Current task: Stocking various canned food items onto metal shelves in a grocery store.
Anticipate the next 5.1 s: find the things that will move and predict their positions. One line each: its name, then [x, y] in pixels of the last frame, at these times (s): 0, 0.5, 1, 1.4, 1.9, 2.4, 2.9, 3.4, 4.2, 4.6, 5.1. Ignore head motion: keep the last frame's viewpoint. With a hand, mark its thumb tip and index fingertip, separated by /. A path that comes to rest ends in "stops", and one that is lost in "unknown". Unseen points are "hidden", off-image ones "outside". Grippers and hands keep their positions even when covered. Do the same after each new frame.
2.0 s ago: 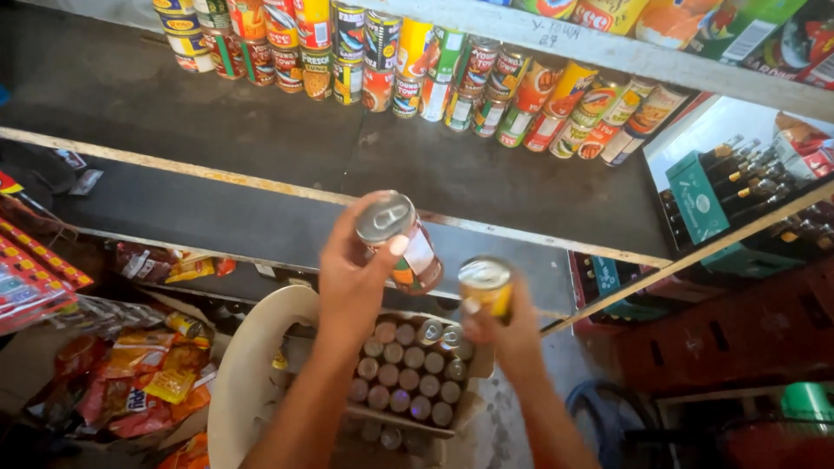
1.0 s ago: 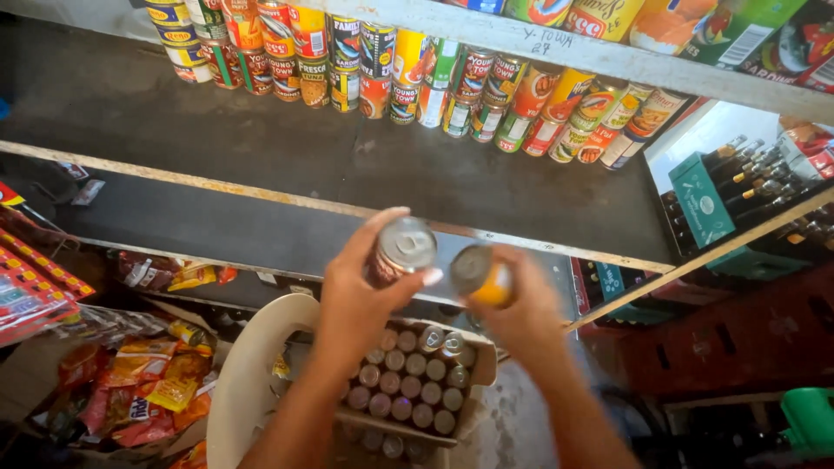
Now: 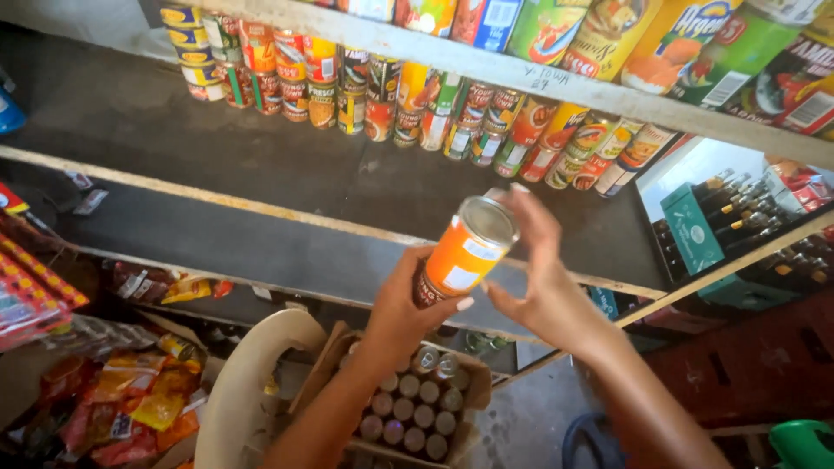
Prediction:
dark red Young's Town sardine can: [434, 281] [438, 194] [422, 211] [389, 200] [373, 212] stops
orange can with barcode: [469, 245] [454, 145] [432, 168] [395, 156] [376, 168] stops
red Family's sardine can: hidden hidden hidden hidden hidden hidden hidden [353, 384] [415, 349] [418, 351] [446, 293]
red Family's sardine can: hidden hidden hidden hidden hidden hidden hidden [409, 371] [464, 321] [466, 324] [481, 262]
left hand: [466, 300]/[443, 252] [453, 181]/[442, 150] [434, 203]/[424, 170] [400, 189]/[383, 159] [366, 228]/[345, 197] [344, 371]/[339, 361] [359, 346]/[351, 345] [368, 384]/[343, 365] [449, 376]/[412, 321] [469, 368]/[435, 313] [467, 309]/[435, 258]
right hand: [485, 282]/[518, 190] [445, 197]/[453, 163] [427, 211]/[433, 180] [394, 202]/[405, 168] [415, 254]/[423, 223] [394, 363]/[389, 348] [371, 378]/[363, 343] [414, 379]/[423, 356] [488, 318]/[495, 285] [478, 333]/[495, 289] [458, 310]/[467, 272]

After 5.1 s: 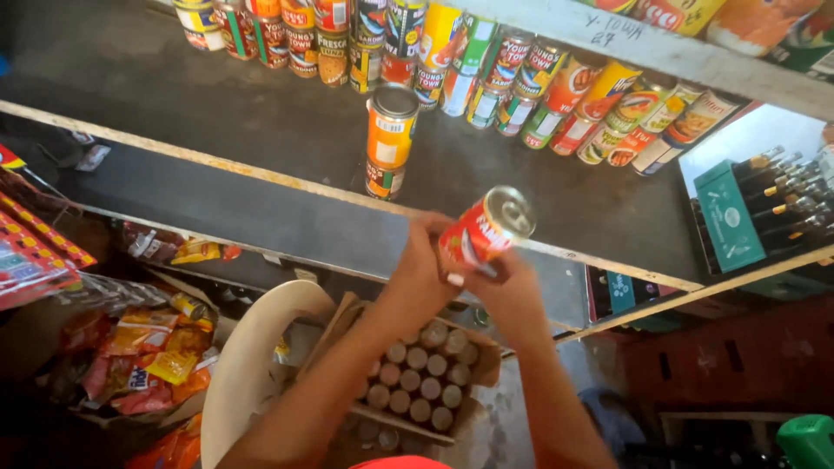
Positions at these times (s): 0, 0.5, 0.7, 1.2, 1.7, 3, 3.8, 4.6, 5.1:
red Family's sardine can: [450, 261] [440, 178] [430, 185] [429, 184] [419, 198] stops
red Family's sardine can: [486, 229] [461, 128] [446, 135] [445, 136] [434, 149] stops
yellow-orange Swift can: hidden hidden hidden hidden hidden [415, 324] [418, 332] [432, 289] [435, 298]
red Family's sardine can: hidden hidden hidden hidden hidden [474, 324] [463, 313] [460, 334] [458, 343]
left hand: [470, 276]/[440, 223] [396, 182]/[345, 128] [391, 186]/[355, 136] [390, 171]/[378, 142] [382, 288]/[380, 274] [431, 338]/[408, 305] [456, 353]/[433, 300] [438, 294]/[413, 250] [442, 306]/[418, 260]
right hand: [460, 277]/[471, 240] [442, 172]/[457, 151] [434, 177]/[447, 155] [429, 180]/[445, 154] [476, 297]/[476, 285] [482, 335]/[494, 317] [484, 319]/[493, 282] [445, 353]/[455, 302] [441, 354]/[449, 308]

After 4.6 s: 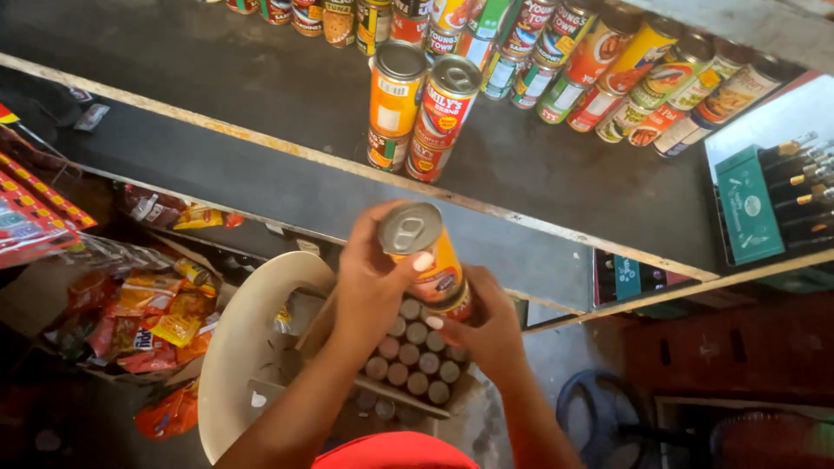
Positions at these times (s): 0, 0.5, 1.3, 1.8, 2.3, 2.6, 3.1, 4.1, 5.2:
yellow-orange Swift can: [422, 251] [423, 259] [435, 292] [437, 285] [429, 286] [435, 302] [396, 236] [429, 261] [425, 223]
red Family's sardine can: [451, 302] [447, 308] [505, 244] [504, 241] [473, 240] [468, 233] [469, 287] [449, 305] [429, 275]
left hand: [427, 257]/[405, 207] [431, 271]/[409, 219] [456, 329]/[439, 263] [463, 318]/[447, 252] [453, 307]/[450, 261] [451, 301]/[455, 257] [398, 251]/[371, 187] [446, 286]/[438, 221] [444, 270]/[415, 192]
right hand: [434, 320]/[449, 268] [429, 321]/[442, 274] [483, 311]/[439, 282] [493, 308]/[448, 281] [496, 289]/[470, 252] [473, 285]/[488, 182] [451, 296]/[461, 251] [419, 319]/[438, 268] [450, 269]/[421, 257]

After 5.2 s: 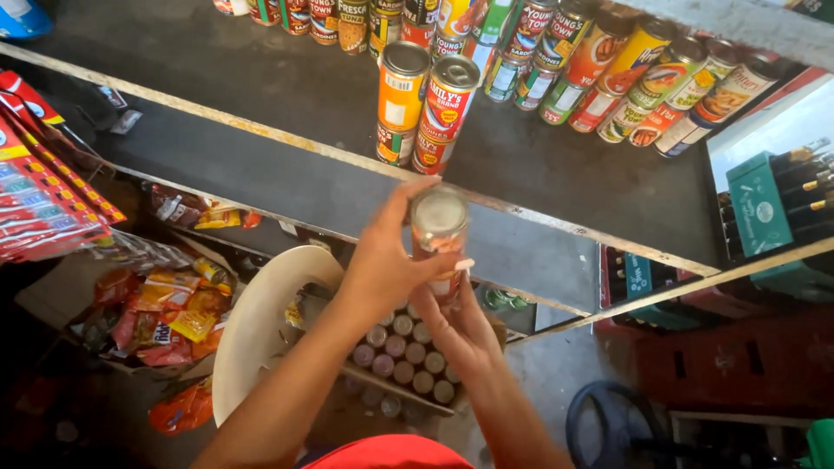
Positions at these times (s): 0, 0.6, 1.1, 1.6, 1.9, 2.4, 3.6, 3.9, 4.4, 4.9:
yellow-orange Swift can: [439, 228] [461, 212] [517, 147] [569, 93] [565, 95] [546, 111] [478, 95] stops
red Family's sardine can: [442, 283] [448, 279] [498, 225] [539, 156] [535, 158] [511, 169] [451, 163] stops
left hand: [462, 260]/[436, 189] [467, 273]/[450, 222] [508, 206]/[497, 168] [547, 148]/[539, 122] [540, 156]/[529, 124] [403, 174]/[402, 155] [363, 333]/[362, 323] [360, 373]/[361, 373] [344, 411]/[323, 384] [357, 400]/[353, 378]
right hand: [464, 270]/[436, 259] [475, 266]/[435, 261] [521, 212]/[479, 203] [526, 176]/[543, 156] [523, 177]/[545, 148] [522, 167]/[535, 142] [443, 351]/[443, 328] [429, 385]/[428, 380] [391, 453]/[389, 422] [404, 399]/[408, 404]

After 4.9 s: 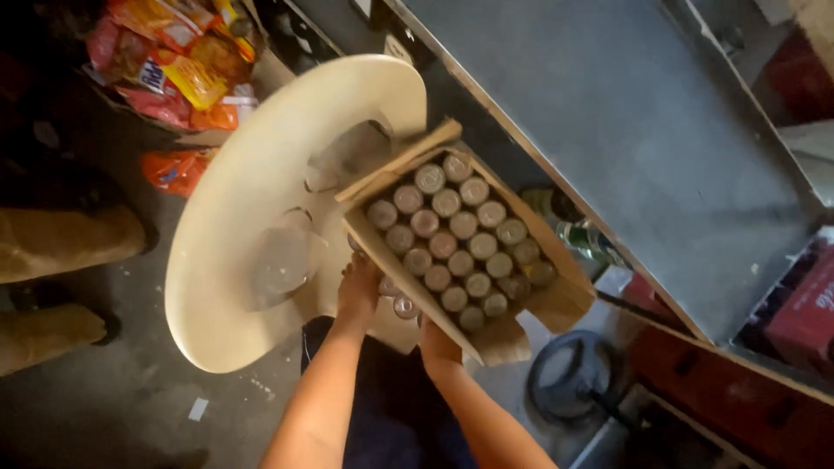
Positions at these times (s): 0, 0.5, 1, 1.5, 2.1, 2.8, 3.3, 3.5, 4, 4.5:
Fresca tuna can: hidden hidden [358, 323] [412, 278] [514, 460] outside outside outside outside outside
left hand: [372, 279]/[375, 253] [370, 270]/[368, 252] [374, 341]/[342, 292] [506, 369]/[394, 153] outside/[727, 358] outside outside outside outside [394, 272]/[414, 251]
right hand: [425, 305]/[428, 308] [428, 301]/[435, 294] [423, 372]/[445, 331] outside unknown

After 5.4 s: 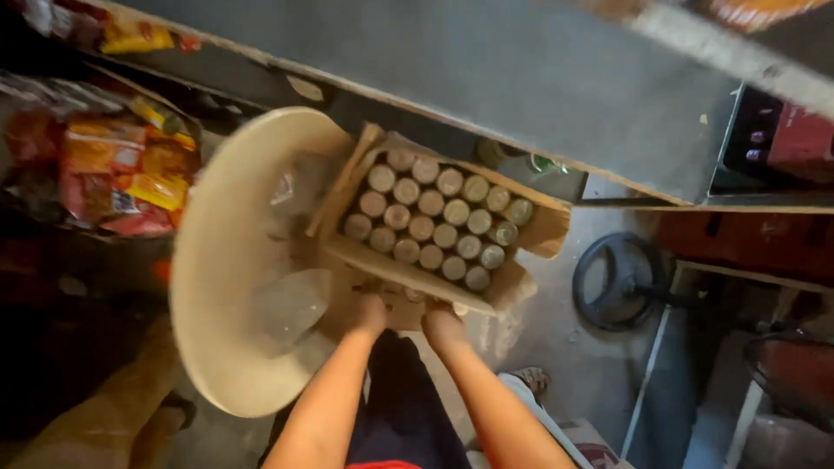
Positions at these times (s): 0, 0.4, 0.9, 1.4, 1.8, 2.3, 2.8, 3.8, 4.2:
dark red Young's Town sardine can: hidden hidden [403, 339] outside outside outside outside outside [190, 402]
yellow-orange Swift can with green band: hidden hidden [451, 352] outside hidden outside hidden outside hidden
left hand: [387, 305]/[379, 299] [393, 293]/[396, 279] [411, 360]/[394, 318] outside/[512, 437] outside outside outside outside outside/[43, 222]
right hand: [429, 312]/[429, 286] [422, 301]/[428, 293] [445, 372]/[465, 336] outside unknown

